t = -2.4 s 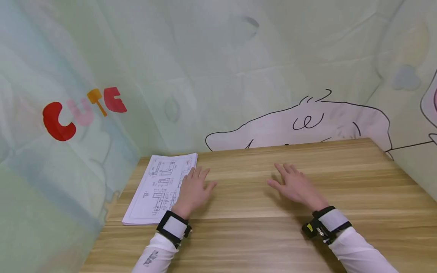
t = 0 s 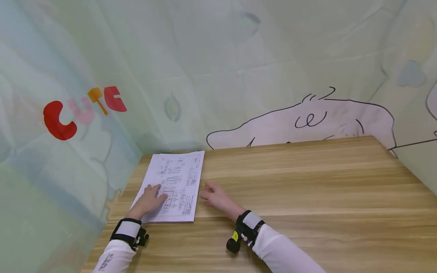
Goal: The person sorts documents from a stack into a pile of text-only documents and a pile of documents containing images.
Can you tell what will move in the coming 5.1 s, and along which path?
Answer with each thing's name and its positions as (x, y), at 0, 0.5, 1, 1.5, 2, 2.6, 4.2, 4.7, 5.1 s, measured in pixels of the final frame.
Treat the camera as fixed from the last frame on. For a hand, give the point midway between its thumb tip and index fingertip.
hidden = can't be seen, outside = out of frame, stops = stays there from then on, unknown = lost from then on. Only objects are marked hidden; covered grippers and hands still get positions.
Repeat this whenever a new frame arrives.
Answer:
technical drawing sheet: (172, 185) (189, 183) (198, 179) (210, 165) (223, 166) (251, 165) (309, 177) (314, 175) (313, 177)
left hand: (168, 189) (178, 189) (181, 179) (187, 169) (209, 173) (234, 173) (286, 186) stops
right hand: (208, 186) (211, 183) (224, 180) (234, 168) (248, 166) (277, 161) unknown

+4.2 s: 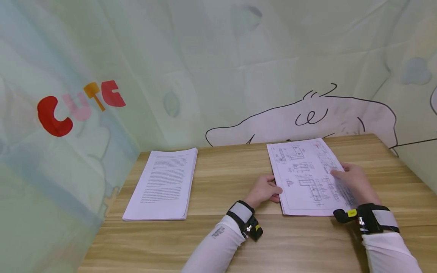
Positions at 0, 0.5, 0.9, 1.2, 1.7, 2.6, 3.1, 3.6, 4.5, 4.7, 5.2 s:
text-only sheet: (164, 183) (164, 183) (164, 183) (164, 183) (164, 183) (164, 183) (164, 183) (164, 183) (167, 185) (174, 187) (185, 184)
left hand: (285, 184) (288, 186) (286, 184) (281, 181) (254, 176) (198, 167) (178, 177) (165, 179) (161, 185) (164, 186) (172, 184)

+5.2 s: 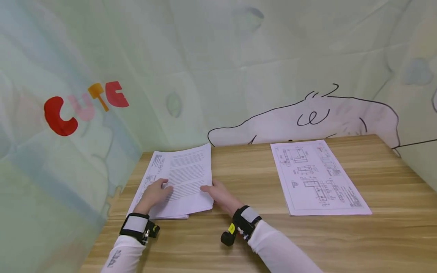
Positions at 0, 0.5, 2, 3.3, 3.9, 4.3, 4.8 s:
text-only sheet: (186, 179) (192, 174) (241, 163) (239, 176) stops
left hand: (174, 184) (175, 179) (222, 169) (215, 178) (209, 178) (193, 168) (172, 180)
right hand: (208, 183) (219, 179) (276, 161) (267, 175) (269, 170) (255, 167) (232, 170)

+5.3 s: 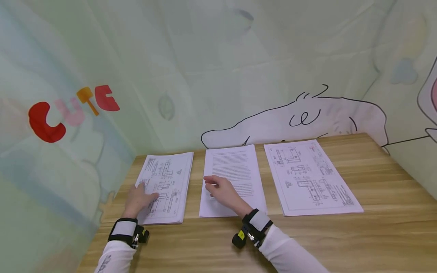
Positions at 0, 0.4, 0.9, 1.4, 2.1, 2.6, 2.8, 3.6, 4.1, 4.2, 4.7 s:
technical drawing sheet: (160, 186) (161, 185) (170, 185) (178, 183) (192, 165) (207, 160) (219, 160) (263, 158) (282, 152) (284, 152) (293, 158)
left hand: (155, 189) (156, 189) (160, 188) (168, 188) (169, 173) (195, 173) (205, 173) (246, 169) (266, 168) (268, 170) (275, 176)
right hand: (210, 181) (201, 186) (201, 186) (199, 188) (219, 174) (236, 169) (245, 165) (290, 161) (310, 158) (313, 158) (324, 160)

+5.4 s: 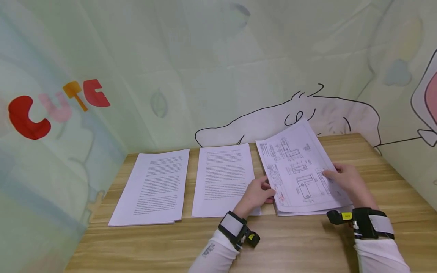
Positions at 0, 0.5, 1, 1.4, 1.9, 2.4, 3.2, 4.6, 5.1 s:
text-only sheet: (154, 186) (154, 186) (154, 186) (154, 186) (154, 186) (154, 186) (158, 185) (197, 162) (225, 166)
left hand: (279, 183) (279, 185) (276, 184) (250, 181) (208, 173) (167, 170) (151, 183) (185, 169) (207, 169)
right hand: (330, 168) (334, 172) (333, 175) (305, 167) (273, 164) (236, 165) (194, 182) (226, 169) (252, 160)

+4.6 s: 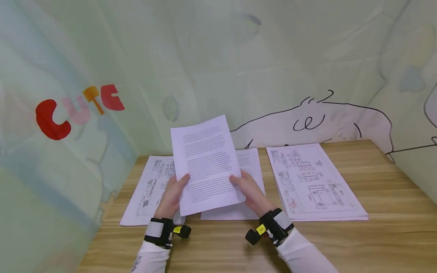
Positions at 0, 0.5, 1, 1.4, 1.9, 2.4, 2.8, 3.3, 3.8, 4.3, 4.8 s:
text-only sheet: (207, 165) (234, 168) (235, 175) (235, 181) stops
technical drawing sheet: (154, 187) (154, 187) (154, 187) (154, 187) (154, 187) (154, 187) (154, 187) (154, 187) (154, 187) (165, 186) (171, 185)
left hand: (194, 171) (216, 172) (217, 178) (213, 181) (210, 183) (210, 179) (201, 174) (166, 179) (151, 190) (153, 191) (160, 192)
right hand: (235, 172) (260, 164) (262, 173) (264, 175) (263, 179) (261, 183) (256, 173) (230, 172) (205, 183) (194, 190) (194, 188)

